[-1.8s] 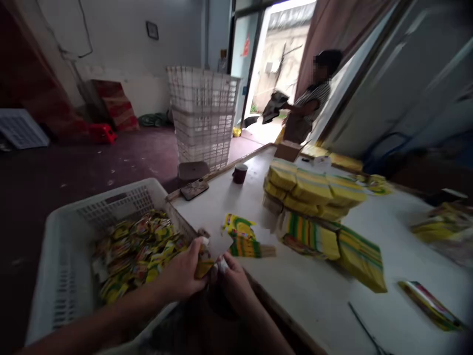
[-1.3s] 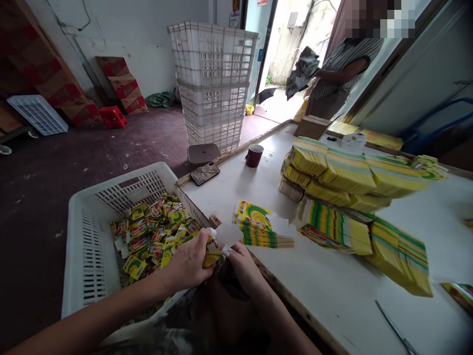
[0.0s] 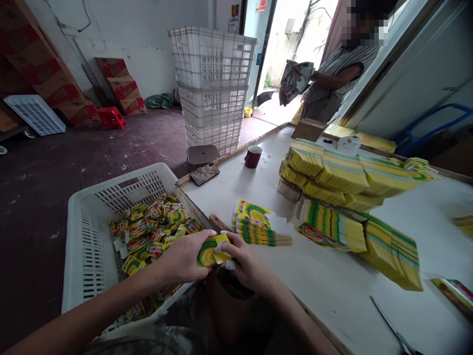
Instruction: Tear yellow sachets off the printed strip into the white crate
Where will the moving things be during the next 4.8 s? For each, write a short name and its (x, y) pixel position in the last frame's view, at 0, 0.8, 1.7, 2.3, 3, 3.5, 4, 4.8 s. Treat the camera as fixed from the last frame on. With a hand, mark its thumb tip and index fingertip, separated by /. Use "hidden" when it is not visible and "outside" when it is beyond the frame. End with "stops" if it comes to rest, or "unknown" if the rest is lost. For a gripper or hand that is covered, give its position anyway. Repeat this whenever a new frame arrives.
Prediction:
yellow printed carton: (256, 214) (256, 214) (256, 214) (256, 214) (253, 213) (256, 212) (260, 210) (260, 205)
left hand: (210, 265)/(217, 240) (209, 257)/(214, 231) (208, 253)/(214, 228) (209, 256)/(217, 232) unknown
right hand: (224, 261)/(214, 251) (222, 248)/(222, 225) (225, 241)/(220, 226) (220, 247)/(223, 228) (272, 232)/(265, 210) unknown

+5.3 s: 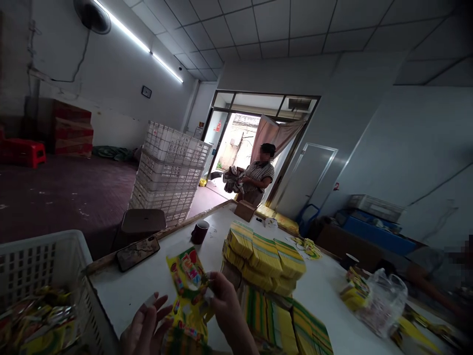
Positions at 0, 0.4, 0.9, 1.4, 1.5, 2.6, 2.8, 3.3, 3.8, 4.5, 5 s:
yellow printed carton: (189, 278) (179, 295) (164, 319) (143, 338) (145, 335) (166, 334) (178, 320) (188, 321) (188, 335) outside (197, 352)

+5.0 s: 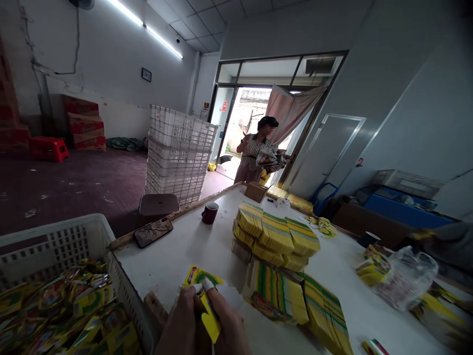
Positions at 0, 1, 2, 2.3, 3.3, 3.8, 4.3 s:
yellow printed carton: (208, 318) (174, 317) hidden hidden hidden hidden hidden
yellow printed carton: (205, 277) (205, 277) (205, 288) (204, 288) (202, 299) (202, 299) (190, 299)
right hand: (206, 312)/(202, 286) (191, 345)/(188, 315) (224, 303)/(221, 283) (227, 311)/(218, 285) (217, 319)/(213, 277) (224, 322)/(216, 293) (206, 323)/(213, 287)

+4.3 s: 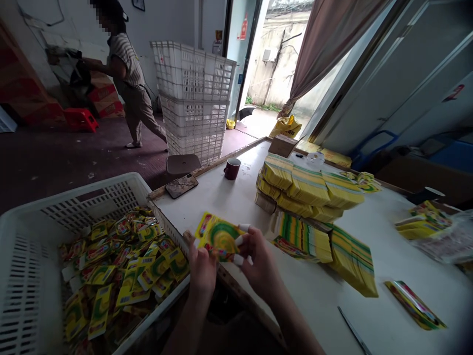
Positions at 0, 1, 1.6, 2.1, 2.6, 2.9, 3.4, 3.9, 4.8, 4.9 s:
yellow printed carton: (220, 238) (208, 245) (220, 264) (229, 264) (222, 271) (222, 266) (215, 271) (219, 265) hidden hidden
left hand: (198, 243)/(202, 220) (182, 242)/(182, 237) (224, 280)/(209, 248) (225, 287)/(221, 255) (223, 286)/(217, 265) (218, 280)/(209, 246) (215, 283)/(210, 256) (220, 277)/(212, 253) (189, 253)/(176, 240) (190, 267)/(186, 239)
right hand: (235, 255)/(240, 230) (232, 250)/(225, 250) (233, 260)/(233, 234) (217, 265)/(212, 256) (223, 270)/(210, 269) (227, 268)/(219, 244) (225, 283)/(216, 270) (228, 270)/(229, 238) (247, 250)/(252, 229) (238, 258)/(244, 235)

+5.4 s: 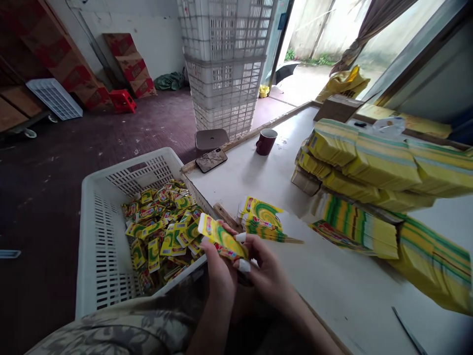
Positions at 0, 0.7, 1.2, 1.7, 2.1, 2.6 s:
yellow printed carton: (223, 239) (249, 236) (250, 249) (260, 248) (273, 250) (266, 252)
left hand: (198, 239)/(225, 226) (234, 234)/(237, 234) (211, 244)/(205, 211) (264, 267)/(249, 230) (267, 266)/(261, 236) (255, 252)/(244, 222)
right hand: (236, 259)/(236, 241) (260, 243)/(257, 247) (280, 246)/(265, 244) (267, 244)/(265, 217) (266, 246)/(252, 232) (281, 238)/(274, 218)

